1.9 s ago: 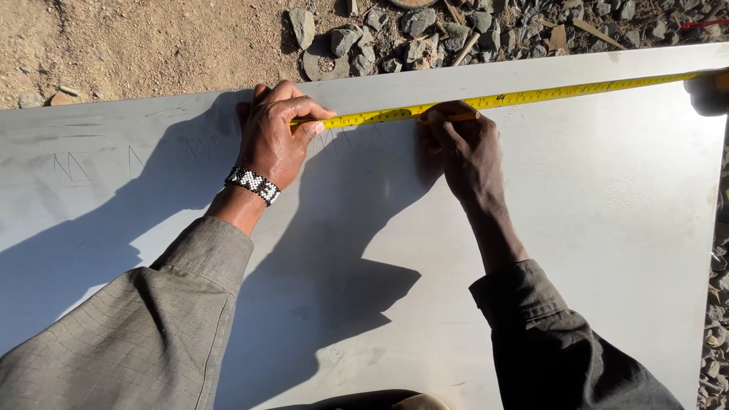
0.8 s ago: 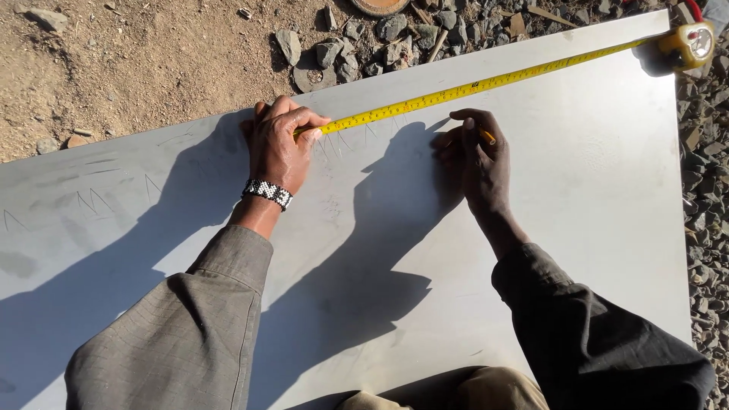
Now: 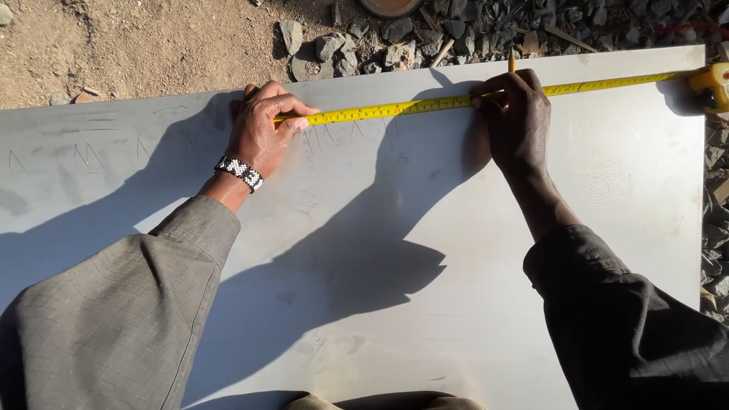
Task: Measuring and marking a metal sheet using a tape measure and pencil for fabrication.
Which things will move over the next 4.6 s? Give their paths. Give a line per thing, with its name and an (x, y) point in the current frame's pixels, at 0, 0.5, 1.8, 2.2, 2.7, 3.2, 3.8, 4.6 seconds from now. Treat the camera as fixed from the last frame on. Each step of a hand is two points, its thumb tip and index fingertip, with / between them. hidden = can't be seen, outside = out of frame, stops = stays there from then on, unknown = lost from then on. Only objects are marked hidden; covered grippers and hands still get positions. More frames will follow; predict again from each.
yellow tape measure: (469, 101) (471, 102) (489, 97) (485, 96) (481, 97) (481, 94) (478, 98) (488, 96)
orange pencil: (511, 68) (513, 68) (476, 106) (437, 114) (435, 116) (431, 112) (434, 114) (461, 105)
left hand: (301, 122)/(316, 111) (319, 124)/(344, 111) (374, 110)/(384, 108) (377, 109)/(384, 108) (377, 110)/(382, 109) (375, 110)/(382, 109) (368, 108)/(382, 110) (364, 108)/(381, 109)
right hand: (478, 102)/(478, 93) (480, 101)/(479, 95) (468, 97)/(446, 102) (423, 113)/(418, 114) (420, 118)/(415, 114) (419, 123)/(410, 136) (415, 113)/(407, 113) (443, 96)/(436, 108)

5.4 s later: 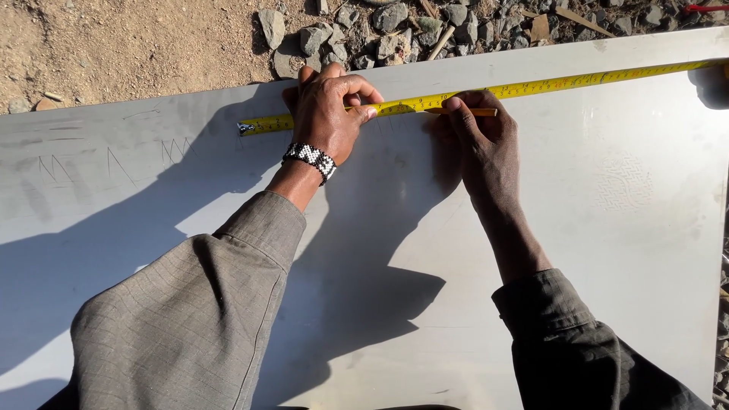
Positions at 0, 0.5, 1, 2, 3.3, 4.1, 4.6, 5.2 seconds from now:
yellow tape measure: (491, 92) (495, 91) (489, 91) (488, 96) (485, 94) (471, 94) stops
orange pencil: (465, 112) (466, 109) (461, 115) (468, 115) (459, 110) (500, 98) (496, 101) (503, 101)
right hand: (451, 98)/(446, 110) (451, 97)/(445, 106) (447, 112)/(435, 111) (455, 105)/(441, 106) (444, 110)/(437, 121) (485, 87)/(481, 98) (479, 103)/(467, 106) (485, 89)/(476, 100)

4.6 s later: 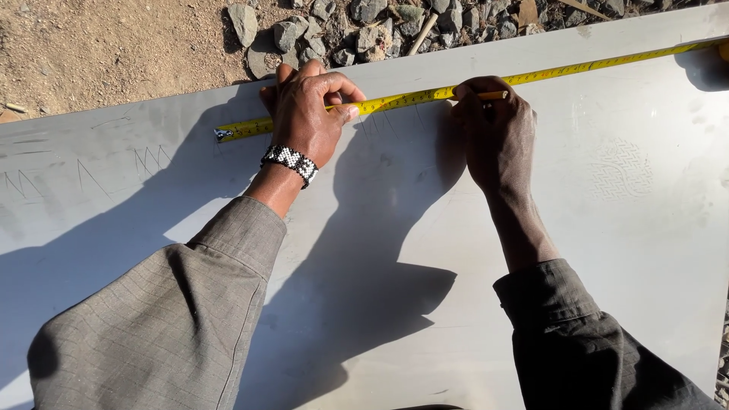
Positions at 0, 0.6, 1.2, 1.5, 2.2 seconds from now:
yellow tape measure: (451, 92) (456, 91) (463, 91) (468, 87) (475, 89)
orange pencil: (483, 96) (490, 96) (506, 91) (502, 95) (489, 111)
right hand: (466, 99)/(453, 102) (470, 84)/(462, 95) (484, 93)/(481, 105) (485, 93)/(477, 94) (477, 109)/(465, 129)

